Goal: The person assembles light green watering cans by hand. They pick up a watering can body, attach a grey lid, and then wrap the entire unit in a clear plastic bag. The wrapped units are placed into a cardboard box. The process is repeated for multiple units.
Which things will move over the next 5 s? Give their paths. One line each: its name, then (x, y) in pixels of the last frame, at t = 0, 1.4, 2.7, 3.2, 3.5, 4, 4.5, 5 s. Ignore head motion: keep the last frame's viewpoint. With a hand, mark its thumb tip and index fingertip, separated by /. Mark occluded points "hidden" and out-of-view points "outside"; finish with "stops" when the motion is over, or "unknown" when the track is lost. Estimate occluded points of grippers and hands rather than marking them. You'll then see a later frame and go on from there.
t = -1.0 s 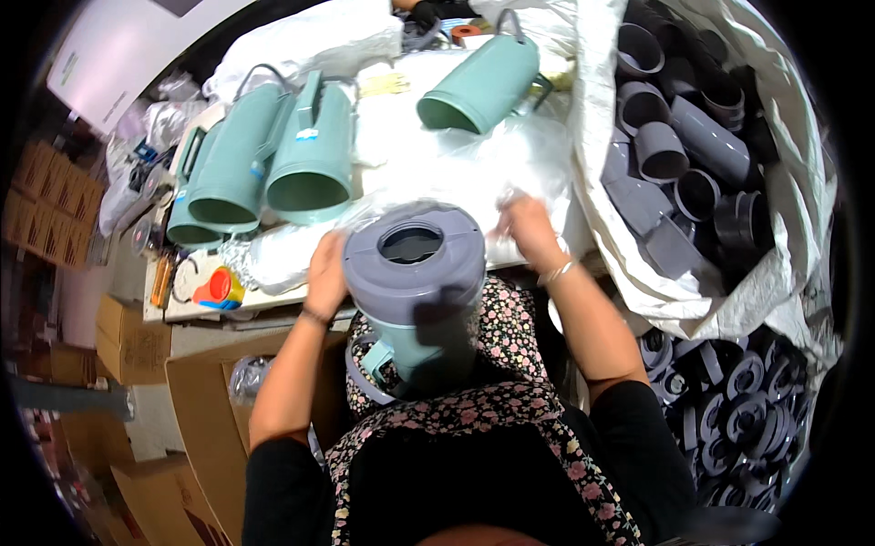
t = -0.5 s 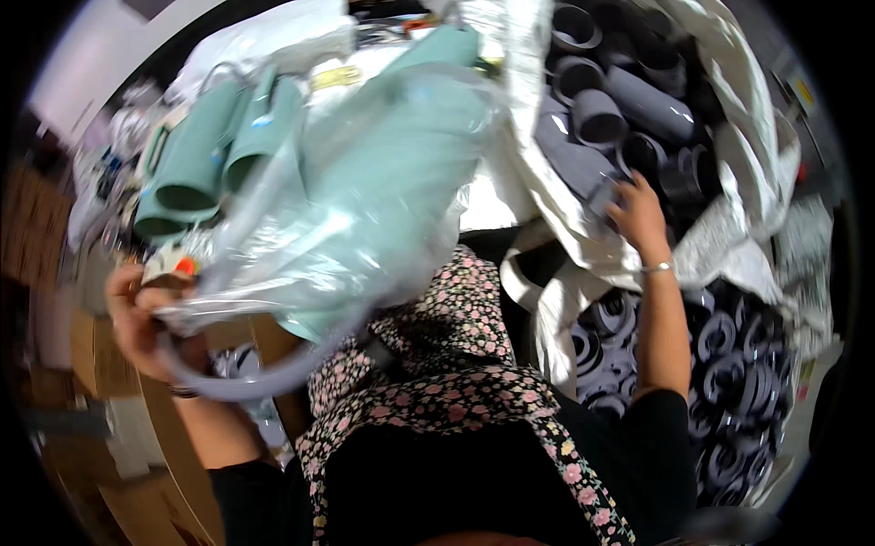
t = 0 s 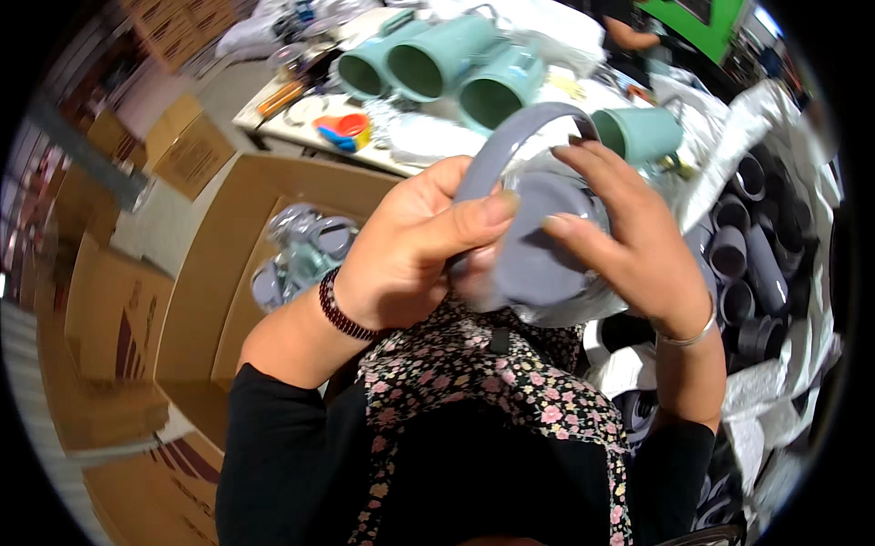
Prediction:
light green can body with grey handle: (563, 253) (307, 391) hidden hidden hidden hidden hidden hidden
clear plastic bag: (567, 293) (298, 386) hidden hidden hidden hidden hidden hidden
grey cup-shaped cap: (539, 246) (288, 362) hidden hidden hidden hidden hidden hidden
light green can body with grey handle: (502, 85) (502, 85) (512, 221) (548, 268) (559, 268) (625, 314) (601, 307) (577, 321)
grey ring lid: hidden hidden hidden (601, 457) (613, 475) (706, 261) (681, 237) (658, 231)
left hand: (492, 212)/(516, 193) (274, 402)/(265, 405) (605, 109)/(605, 121) (604, 159)/(605, 166) (601, 177)/(609, 174) (710, 199)/(687, 180) (656, 181)/(645, 164) (595, 289)/(629, 202)
right hand: (569, 227)/(567, 159) (500, 100)/(511, 91) (643, 451)/(639, 457) (635, 462)/(651, 451) (636, 490)/(656, 486) (732, 305)/(745, 258) (708, 273)/(715, 240) (637, 309)/(694, 247)

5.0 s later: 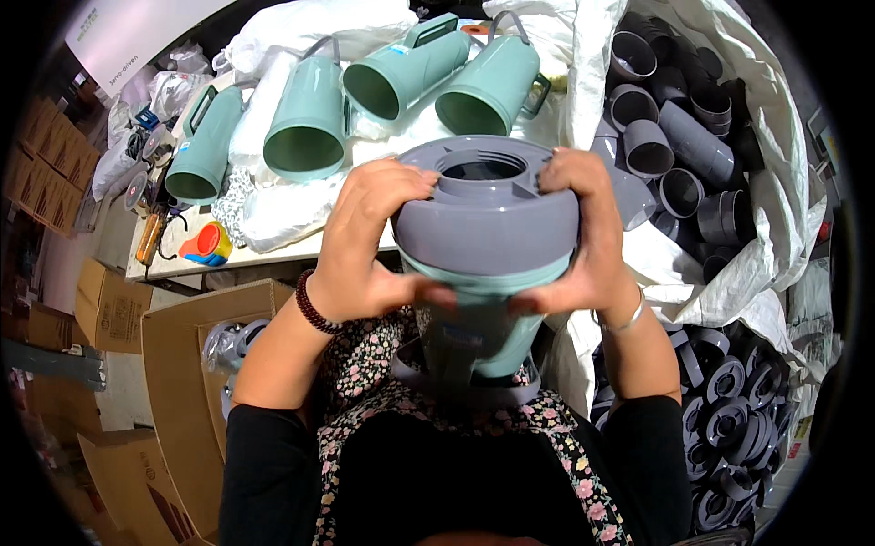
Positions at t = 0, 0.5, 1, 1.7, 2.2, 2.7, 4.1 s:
light green can body with grey handle: (481, 314) (461, 293) (442, 277) (342, 290) (409, 296) (409, 296) (225, 489)
grey ring lid: (485, 202) (445, 194) (392, 188) (273, 226) (409, 195) (409, 195) hidden
clear plastic bag: hidden hidden hidden hidden (469, 101) (453, 130) (163, 508)
left hand: (451, 297)/(429, 192) (437, 256)/(405, 183) (402, 226)/(382, 168) (181, 211)/(208, 217) (450, 132)/(447, 125) (328, 185)/(331, 179) (111, 490)/(105, 460)
right hand: (511, 296)/(550, 190) (461, 252)/(499, 172) (415, 181)/(443, 153) (458, 199)/(462, 196) (450, 103)/(444, 100) (513, 124)/(509, 126) (193, 522)/(133, 487)

